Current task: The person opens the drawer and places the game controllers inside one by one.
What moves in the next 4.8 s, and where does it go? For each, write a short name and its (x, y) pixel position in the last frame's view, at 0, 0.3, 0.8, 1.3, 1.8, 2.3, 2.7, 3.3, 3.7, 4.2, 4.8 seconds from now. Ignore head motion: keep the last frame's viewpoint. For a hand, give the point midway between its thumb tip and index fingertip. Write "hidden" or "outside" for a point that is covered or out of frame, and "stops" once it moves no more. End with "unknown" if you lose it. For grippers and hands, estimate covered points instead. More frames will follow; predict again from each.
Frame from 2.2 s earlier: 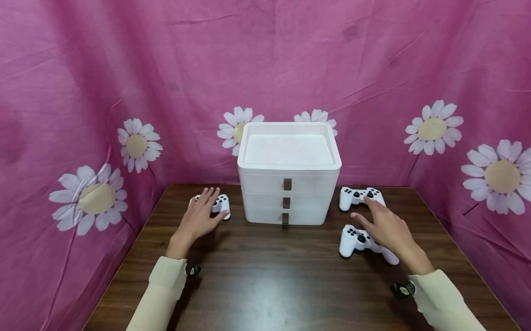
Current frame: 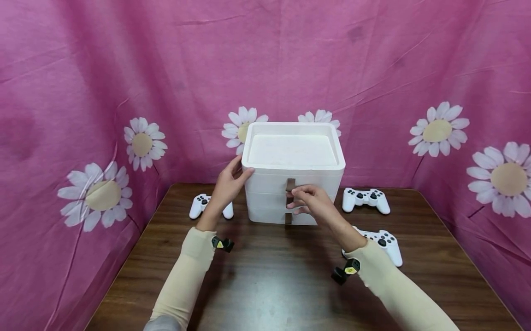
white top drawer with brown tab: (291, 182) (291, 182) (292, 182) (292, 186) (293, 191) (293, 199) (294, 207) (295, 215) (295, 218) stops
right hand: (297, 193) (294, 189) (294, 186) (294, 191) (296, 201) (296, 213) (296, 221) (296, 232) (296, 235) (307, 234) (354, 211)

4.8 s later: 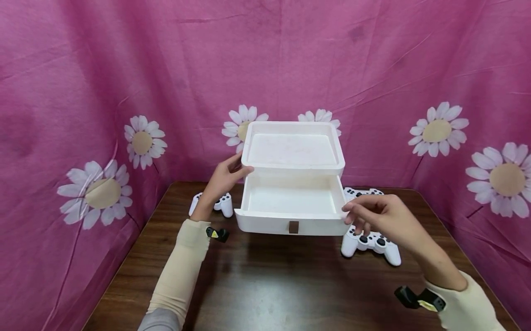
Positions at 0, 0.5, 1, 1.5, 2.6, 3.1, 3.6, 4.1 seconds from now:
white game controller: (372, 242) (372, 242) (372, 242) (372, 241) (372, 242) (372, 240) (384, 230) (389, 219)
right hand: (353, 211) (376, 207) (375, 222) (372, 243) (369, 247) (372, 246) (383, 233) (388, 221)

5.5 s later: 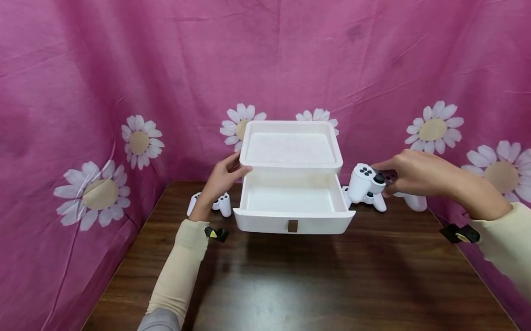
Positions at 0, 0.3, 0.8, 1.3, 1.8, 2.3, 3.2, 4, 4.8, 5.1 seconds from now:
white game controller: (387, 183) (379, 175) (361, 169) (340, 170) (320, 174) (306, 180) (295, 190) stops
right hand: (383, 187) (373, 181) (355, 174) (346, 179) (325, 182) (309, 186) (295, 194) stops

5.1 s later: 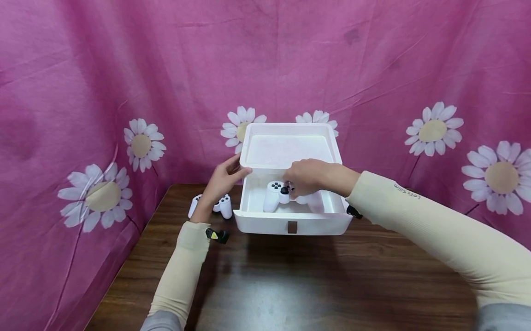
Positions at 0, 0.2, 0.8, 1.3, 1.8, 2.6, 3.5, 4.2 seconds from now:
right hand: (294, 195) (297, 191) (310, 182) (316, 183) (321, 199) (313, 233) (301, 240) (295, 242)

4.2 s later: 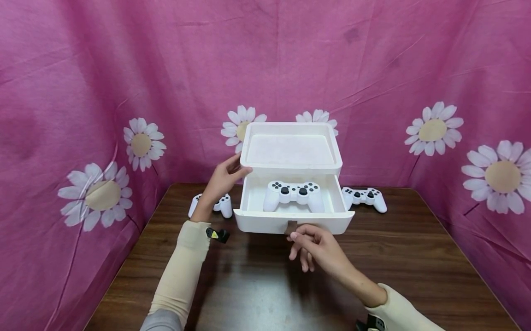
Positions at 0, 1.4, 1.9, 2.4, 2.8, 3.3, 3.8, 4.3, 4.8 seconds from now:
white top drawer with brown tab: (293, 218) (291, 198) (290, 189) (289, 184) stops
right hand: (295, 241) (291, 208) (289, 195) (289, 187) (289, 184) (293, 187) (300, 205) (290, 208) (290, 204)

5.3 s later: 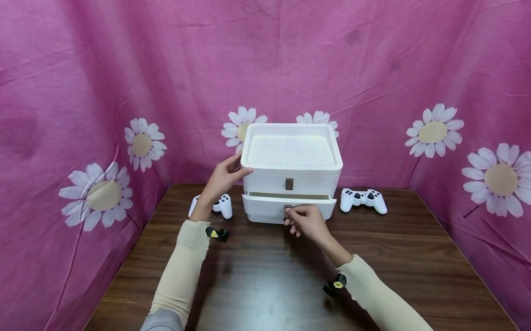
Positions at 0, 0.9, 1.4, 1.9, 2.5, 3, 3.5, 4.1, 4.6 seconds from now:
white middle drawer with brown tab: (289, 207) (289, 224) (289, 230) (290, 236) stops
right hand: (291, 215) (291, 238) (292, 247) (293, 255) (297, 256) (344, 214) (366, 184) (369, 191) unknown

